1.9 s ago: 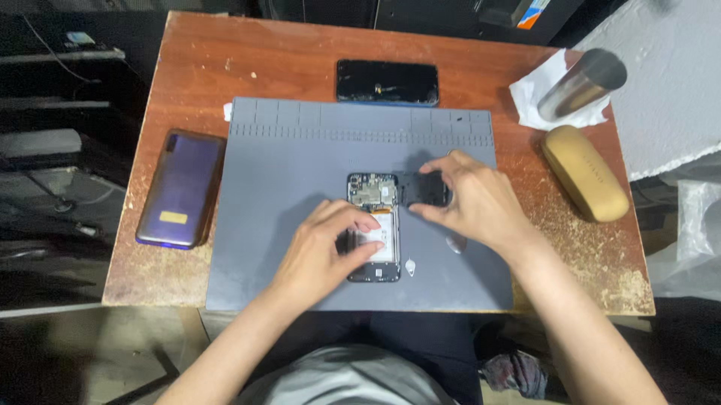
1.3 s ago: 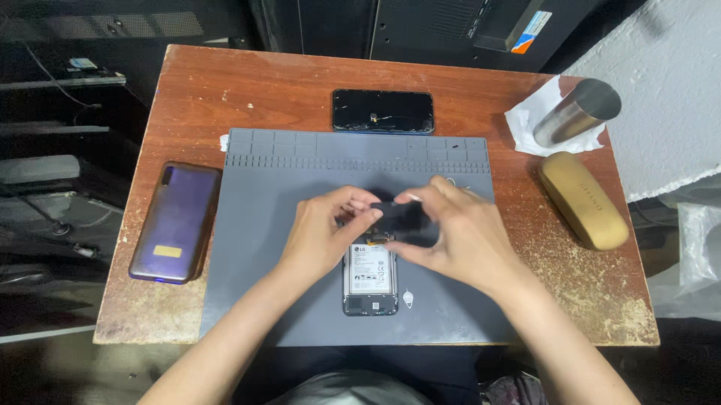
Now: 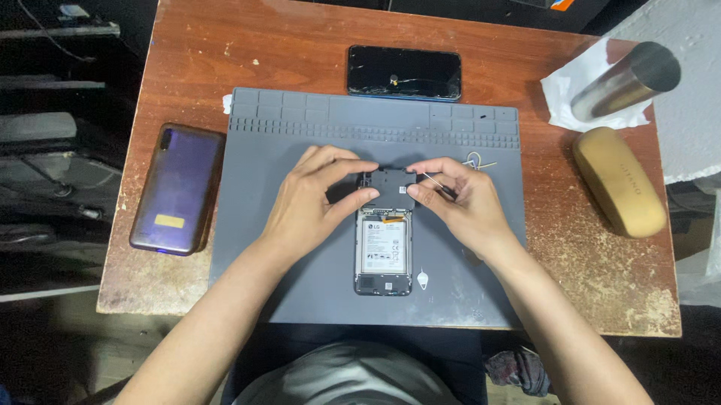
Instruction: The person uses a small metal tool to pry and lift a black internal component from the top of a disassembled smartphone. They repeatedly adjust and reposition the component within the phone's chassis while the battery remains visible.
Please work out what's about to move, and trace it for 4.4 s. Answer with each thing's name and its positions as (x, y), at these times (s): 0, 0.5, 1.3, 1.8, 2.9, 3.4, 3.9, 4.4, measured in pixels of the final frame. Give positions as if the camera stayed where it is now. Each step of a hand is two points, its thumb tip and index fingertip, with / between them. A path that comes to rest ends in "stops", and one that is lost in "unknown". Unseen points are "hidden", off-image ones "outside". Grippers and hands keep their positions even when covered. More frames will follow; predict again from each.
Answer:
small black-handled metal screwdriver: (443, 187) (438, 190) (448, 196) (520, 202) (425, 212) (401, 217) stops
left hand: (373, 192)/(373, 169) (371, 195)/(370, 179) (372, 194)/(372, 181) (386, 206)/(395, 204) (385, 208)/(389, 211) (383, 208)/(387, 210) stops
right hand: (408, 191)/(408, 169) (402, 195)/(409, 187) (422, 189)/(421, 176) (492, 199)/(493, 191) (421, 216)/(427, 214) (415, 215)/(414, 217) (413, 214)/(414, 215) (410, 209)/(421, 215)

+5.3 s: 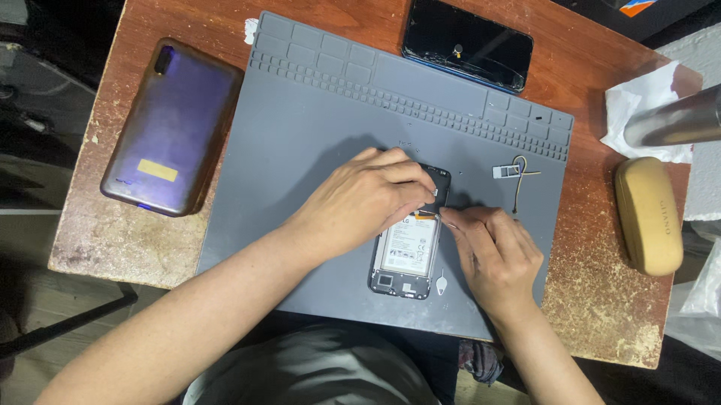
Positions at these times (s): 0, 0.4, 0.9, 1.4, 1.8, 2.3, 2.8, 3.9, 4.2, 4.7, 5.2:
small black-handled metal screwdriver: (434, 214) (448, 222) (449, 220) (446, 216) (441, 214) (440, 213) (440, 212) (438, 212) (434, 213) (478, 213) (474, 207)
right hand: (447, 211)/(454, 219) (450, 212)/(449, 215) (449, 212)/(447, 210) (483, 223)/(469, 220) (478, 218)/(466, 218) (476, 217)/(464, 218) (478, 215)/(468, 219) (471, 215)/(463, 221) (466, 219)/(458, 221) (493, 212)/(478, 213) (479, 213)/(472, 205)

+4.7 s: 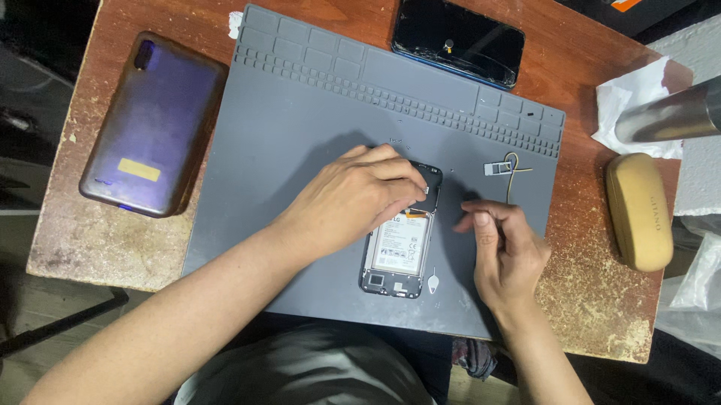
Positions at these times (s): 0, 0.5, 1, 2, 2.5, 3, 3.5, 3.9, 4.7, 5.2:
small black-handled metal screwdriver: (470, 211) (466, 206) (458, 211) (452, 211) (450, 213) (444, 213) (445, 211) (444, 212) (439, 213) (430, 215)
left hand: (412, 199)/(407, 207) (412, 200)/(413, 204) (407, 205)/(424, 203) stops
right hand: (484, 210)/(470, 211) (470, 212)/(463, 203) (473, 222)/(470, 212) (464, 221)/(461, 211) (462, 222)/(463, 212) (463, 224)/(462, 214) (459, 223)/(465, 218) (457, 221)/(465, 220) (448, 222)/(473, 218) (440, 217)/(470, 218)

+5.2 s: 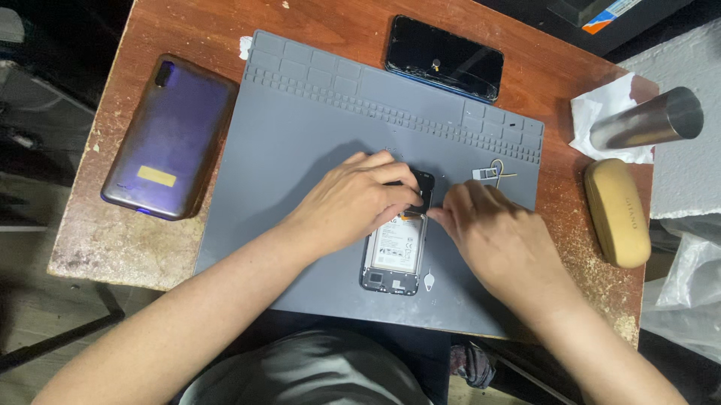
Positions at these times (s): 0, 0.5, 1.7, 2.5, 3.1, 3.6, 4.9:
black plastic motherboard cover: (415, 190) (416, 189) (457, 210) (423, 190) (422, 185) (425, 174) (424, 174)
small black-handled metal screwdriver: (425, 214) (436, 211) hidden (537, 202) (546, 170) (496, 176) (472, 190)
left hand: (409, 203)/(416, 206) (409, 198)/(417, 203) (452, 224)/(455, 223) (421, 206)/(422, 206) (416, 204)/(420, 204) (419, 193)/(422, 198) (420, 194)/(421, 197)
right hand: (434, 215)/(462, 215) (438, 218)/(460, 218) (475, 235)/(502, 239) (535, 206)/(532, 196) (545, 158)/(515, 170) (469, 170)/(466, 163) (449, 175)/(446, 169)

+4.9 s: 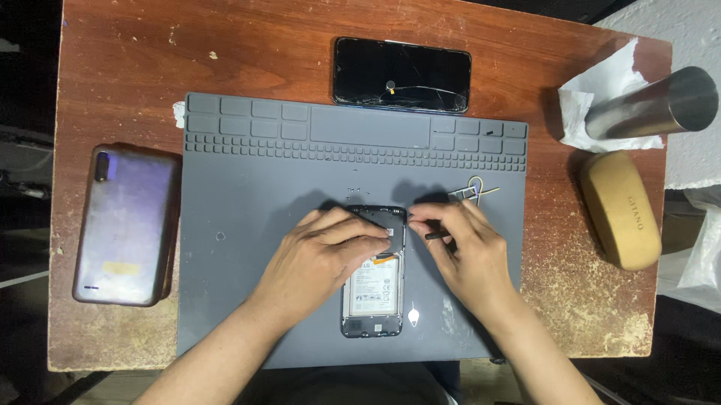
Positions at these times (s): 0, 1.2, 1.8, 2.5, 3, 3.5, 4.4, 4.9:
small black-handled metal screwdriver: (437, 235) (445, 240) (438, 255) (438, 248) (432, 251) (442, 244) stops
right hand: (411, 220)/(407, 215) (414, 224)/(417, 219) (415, 229)/(424, 235) (413, 227)/(432, 239) (414, 221)/(430, 244) (414, 226)/(435, 236) (420, 220)/(436, 238) (419, 220)/(440, 233)

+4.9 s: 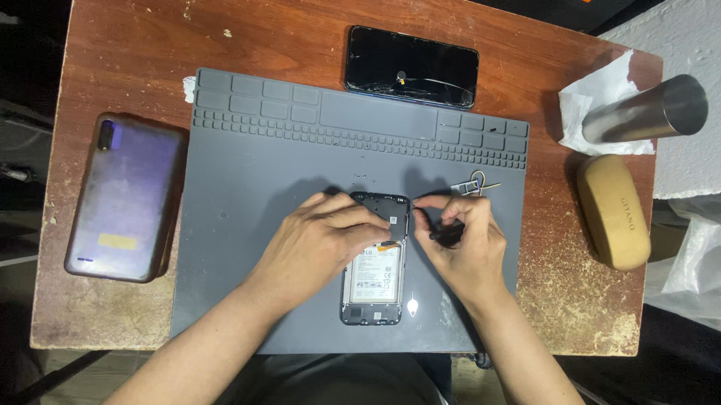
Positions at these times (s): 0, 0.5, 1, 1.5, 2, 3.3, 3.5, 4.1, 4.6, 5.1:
small black-handled metal screwdriver: (445, 233) (442, 229) (437, 229) (428, 234) (427, 238) (430, 231) (433, 229) (432, 219) stops
left hand: (374, 240)/(381, 241) (374, 240)/(381, 241) (375, 240)/(382, 241) (374, 239)/(381, 240) (371, 239)/(376, 243) (375, 236)/(372, 245) (372, 236)/(369, 244) stops
right hand: (424, 209)/(446, 221) (422, 205)/(439, 222) (421, 206)/(437, 223) (420, 212)/(437, 232) (416, 214)/(433, 236) (418, 222)/(432, 223) (421, 222)/(436, 218) (417, 214)/(434, 207) (413, 216)/(430, 204) (406, 216)/(425, 202)

